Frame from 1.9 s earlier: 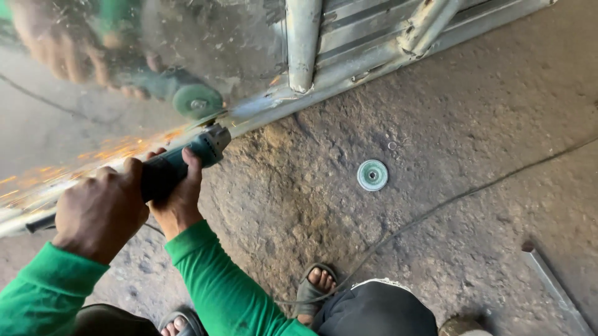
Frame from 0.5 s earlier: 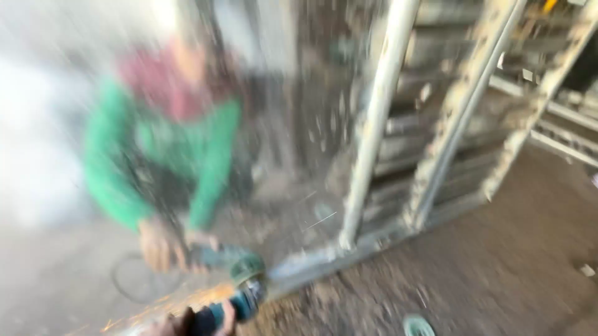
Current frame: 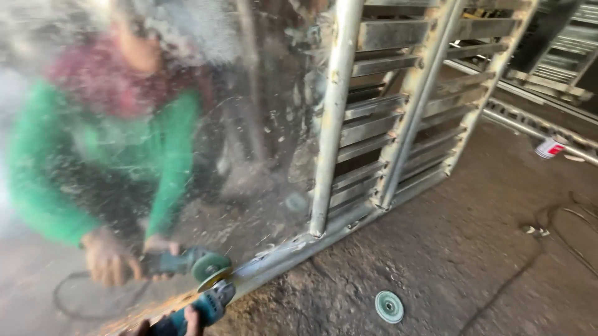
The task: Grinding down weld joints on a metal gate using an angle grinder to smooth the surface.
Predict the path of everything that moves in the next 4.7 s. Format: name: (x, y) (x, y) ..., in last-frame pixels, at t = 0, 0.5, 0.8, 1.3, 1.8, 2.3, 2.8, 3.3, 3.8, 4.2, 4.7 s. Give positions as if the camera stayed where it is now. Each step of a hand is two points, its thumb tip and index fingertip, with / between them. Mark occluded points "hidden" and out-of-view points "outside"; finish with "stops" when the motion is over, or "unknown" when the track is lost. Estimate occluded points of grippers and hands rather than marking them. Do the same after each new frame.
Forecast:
teal and black angle grinder: outside outside outside outside outside outside outside (183, 332) outside (200, 327) (186, 333)

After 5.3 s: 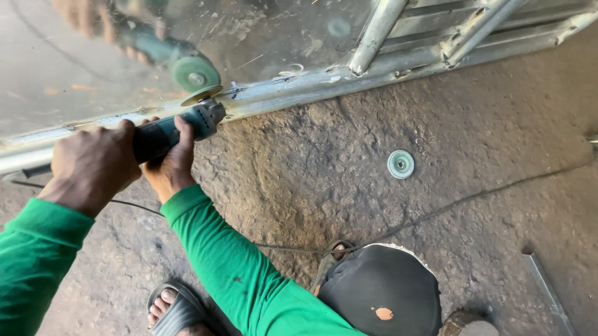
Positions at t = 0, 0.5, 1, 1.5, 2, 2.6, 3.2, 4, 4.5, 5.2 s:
teal and black angle grinder: (177, 131) (153, 153) (183, 148) (190, 143) (183, 147) (183, 149) (196, 146) (189, 150) (187, 153) (201, 150)
left hand: (133, 152)/(129, 141) (106, 170)/(101, 160) (147, 157)/(137, 155) (147, 161)/(144, 155) (140, 160)/(138, 152) (153, 160)/(142, 164) (165, 159)/(155, 163) (155, 171)/(150, 166) (154, 174)/(146, 168) (165, 167)/(155, 163)
right hand: (183, 114)/(164, 118) (158, 134)/(138, 138) (188, 133)/(168, 137) (193, 133)/(172, 137) (186, 132)/(167, 138) (188, 134)/(170, 140) (197, 135)/(176, 140) (193, 137)/(173, 142) (190, 138)/(173, 145) (196, 134)/(181, 141)

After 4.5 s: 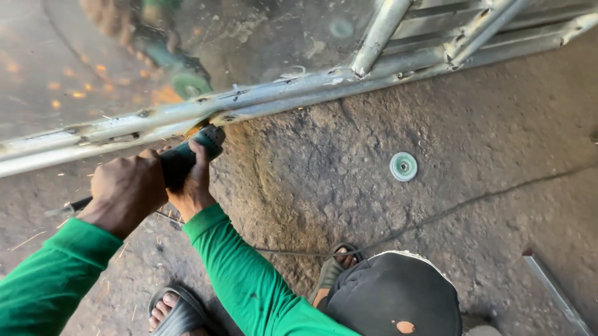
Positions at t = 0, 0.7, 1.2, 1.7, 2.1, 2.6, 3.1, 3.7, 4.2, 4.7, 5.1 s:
teal and black angle grinder: (190, 152) (204, 149) (195, 145) (198, 151) (193, 152) (200, 149) (194, 152) (203, 154) (209, 147) (212, 140) (207, 143)
left hand: (156, 174)/(149, 167) (167, 166)/(158, 161) (162, 171)/(152, 167) (159, 177)/(155, 165) (158, 183)/(152, 169) (161, 179)/(150, 170) (166, 184)/(154, 174) (163, 170)/(159, 160) (172, 152)/(164, 148) (181, 156)/(166, 145) (176, 165)/(161, 150)
right hand: (193, 137)/(176, 143) (199, 132)/(184, 140) (193, 133)/(185, 143) (198, 137)/(184, 144) (196, 138)/(186, 144) (191, 136)/(184, 146) (195, 140)/(187, 147) (207, 138)/(187, 143) (214, 133)/(192, 135) (216, 128)/(197, 132) (208, 131)/(195, 136)

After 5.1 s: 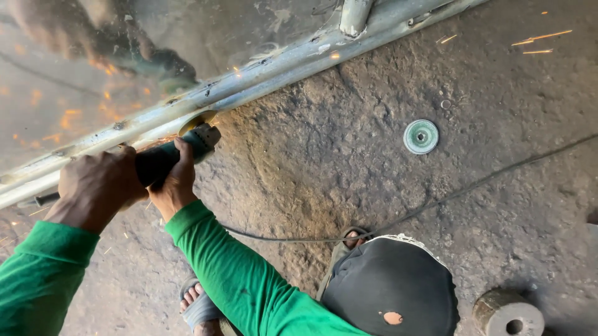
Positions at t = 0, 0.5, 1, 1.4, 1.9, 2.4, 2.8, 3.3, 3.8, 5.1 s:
teal and black angle grinder: (177, 152) (175, 160) (170, 160) (174, 156) (171, 156) (170, 157) (153, 162) (175, 153) (170, 154) (165, 162)
left hand: (142, 186)/(127, 171) (146, 186)/(126, 169) (146, 192)/(124, 170) (145, 193)/(127, 172) (139, 195)/(125, 171) (136, 196)/(123, 173) (123, 204)/(113, 188) (142, 193)/(127, 171) (144, 196)/(129, 175) (140, 200)/(129, 178)
right hand: (176, 138)/(166, 145) (176, 138)/(165, 145) (173, 140)/(166, 144) (174, 142)/(170, 145) (171, 141)/(172, 145) (169, 142)/(171, 145) (156, 151)/(157, 153) (171, 139)/(176, 140) (168, 141)/(176, 141) (165, 146)/(170, 145)

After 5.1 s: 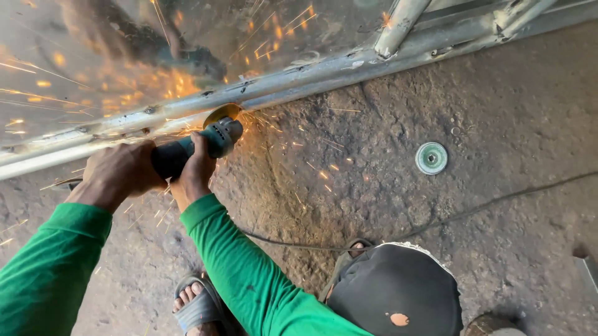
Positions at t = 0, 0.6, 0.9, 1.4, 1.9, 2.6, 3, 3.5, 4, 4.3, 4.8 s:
teal and black angle grinder: (193, 147) (206, 147) (200, 150) (197, 148) (204, 145) (199, 148) (206, 148) (202, 147) (211, 138) (204, 152) (201, 142)
left hand: (165, 182)/(154, 159) (173, 184)/(161, 164) (175, 184)/(159, 164) (173, 186)/(157, 164) (176, 182)/(157, 162) (173, 183)/(156, 165) (180, 178)/(161, 163) (173, 179)/(156, 162) (174, 168)/(163, 162) (173, 177)/(160, 167) (171, 177)/(157, 163)
right hand: (197, 132)/(198, 132) (202, 132)/(203, 134) (199, 133)/(204, 135) (200, 135)/(200, 137) (203, 133)/(200, 138) (202, 135)/(198, 138) (206, 132)/(202, 138) (202, 133)/(198, 138) (211, 130)/(203, 133) (206, 135)/(194, 141) (202, 132)/(197, 138)

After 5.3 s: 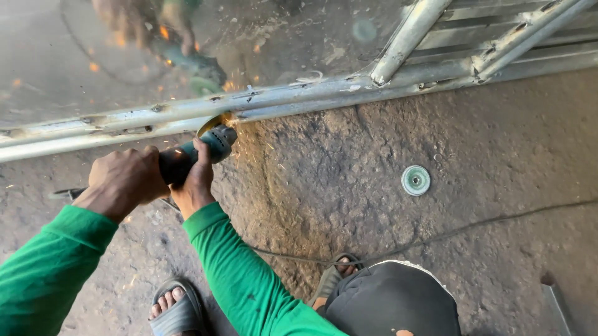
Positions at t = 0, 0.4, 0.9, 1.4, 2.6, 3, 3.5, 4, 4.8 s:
teal and black angle grinder: (195, 153) (184, 138) (174, 141) (164, 130) (196, 121) (192, 128) (180, 146) (189, 141) (182, 143)
left hand: (157, 187)/(148, 174) (137, 166)/(132, 154) (123, 163)/(124, 143) (110, 149)/(112, 134) (135, 152)/(136, 130) (139, 165)/(139, 142) (126, 165)/(124, 160) (143, 164)/(138, 147) (131, 163)/(126, 153)
right hand: (196, 142)/(188, 145) (191, 126)/(168, 129) (178, 121)/(164, 121) (171, 118)/(152, 117) (191, 115)/(172, 114) (197, 124)/(174, 122) (184, 132)/(158, 132) (190, 128)/(163, 125) (181, 130)/(158, 128)

